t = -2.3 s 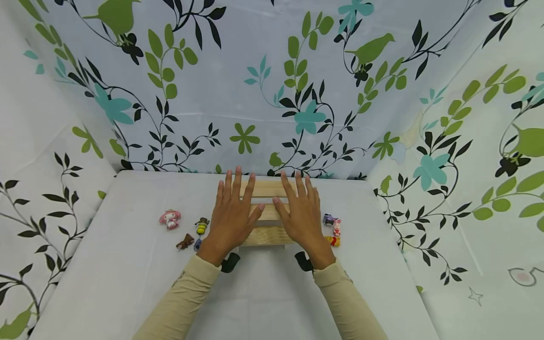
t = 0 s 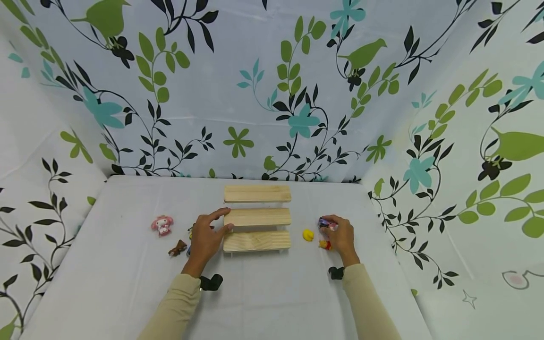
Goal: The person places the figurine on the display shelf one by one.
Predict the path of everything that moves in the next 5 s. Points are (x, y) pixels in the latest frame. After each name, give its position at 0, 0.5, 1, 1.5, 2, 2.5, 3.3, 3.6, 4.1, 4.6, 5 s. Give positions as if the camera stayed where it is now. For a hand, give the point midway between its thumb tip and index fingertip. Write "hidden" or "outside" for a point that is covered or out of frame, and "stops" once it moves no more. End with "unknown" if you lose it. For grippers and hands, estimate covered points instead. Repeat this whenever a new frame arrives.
purple figurine: (324, 223) (320, 211) (299, 192) (282, 190) stops
small pink and white figurine: (329, 229) (329, 229) (329, 229) (329, 229) (329, 229) (329, 229) (329, 229) (329, 229) (327, 229) (325, 229) (324, 219)
right hand: (318, 222) (314, 210) (294, 191) (278, 190) (274, 190) (287, 188) (320, 209) (323, 216) (325, 224) (321, 230) (319, 220)

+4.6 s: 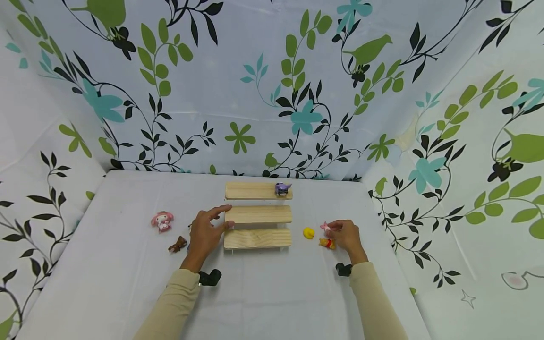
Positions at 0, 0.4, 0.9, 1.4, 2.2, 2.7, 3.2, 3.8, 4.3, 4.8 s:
small pink and white figurine: (326, 228) (326, 217) (309, 205) (288, 209) (284, 211) stops
right hand: (322, 229) (321, 218) (302, 206) (282, 208) (278, 209) (291, 209) (313, 217) (321, 231) (321, 240) (322, 247)

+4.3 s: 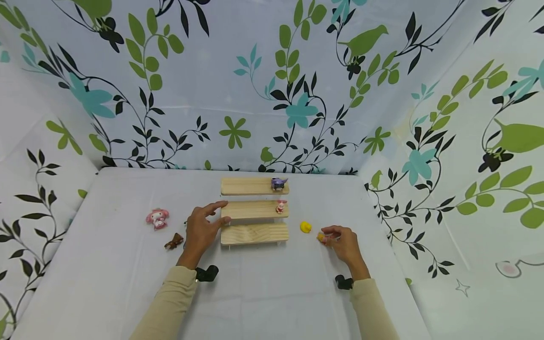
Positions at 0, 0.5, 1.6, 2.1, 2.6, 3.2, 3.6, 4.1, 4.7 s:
Winnie the Pooh figurine: (323, 237) (325, 240) (303, 226) (285, 229) (282, 229) stops
yellow duck figurine: (305, 227) (305, 227) (305, 227) (305, 227) (305, 227) (305, 227) (305, 227) (305, 226) (306, 213)
right hand: (318, 234) (319, 241) (295, 228) (278, 229) (275, 229) (293, 223) (307, 220) (302, 225) (303, 211)

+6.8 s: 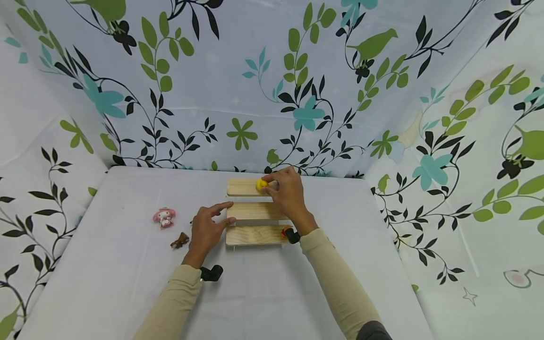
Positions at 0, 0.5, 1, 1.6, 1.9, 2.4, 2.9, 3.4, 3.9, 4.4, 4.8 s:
left hand: (230, 210) (230, 211) (230, 210) (231, 210) (231, 211) (219, 207) (184, 204) (162, 207) (162, 210) (163, 214) (169, 218)
right hand: (258, 183) (258, 184) (278, 179) (293, 200) (286, 210) stops

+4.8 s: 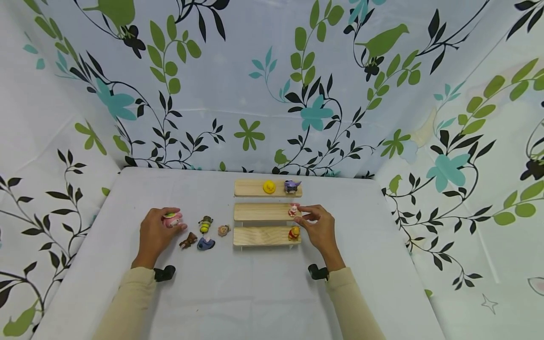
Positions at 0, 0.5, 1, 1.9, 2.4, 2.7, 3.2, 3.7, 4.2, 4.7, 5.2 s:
pink My Melody figurine: (173, 220) (177, 223) (182, 215) (224, 182) (241, 179) stops
left hand: (177, 218) (177, 219) (183, 213) (225, 183) (241, 179) (245, 180) (245, 179) (244, 178) (224, 184) (200, 203) (198, 222)

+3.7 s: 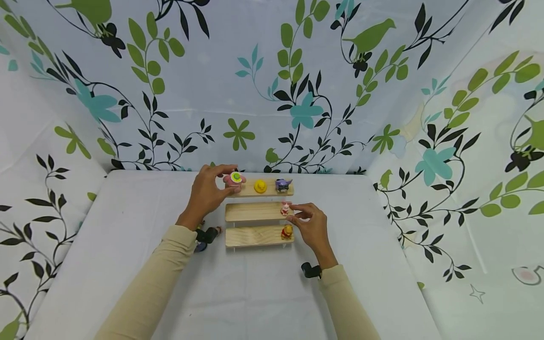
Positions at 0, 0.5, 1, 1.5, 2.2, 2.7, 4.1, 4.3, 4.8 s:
green Shrek figurine: (197, 226) (197, 226) (197, 226) (196, 225) (193, 224) (196, 221) (206, 215) stops
left hand: (234, 178) (214, 185) (190, 206) (188, 225) (195, 227) (194, 221) (205, 214) stops

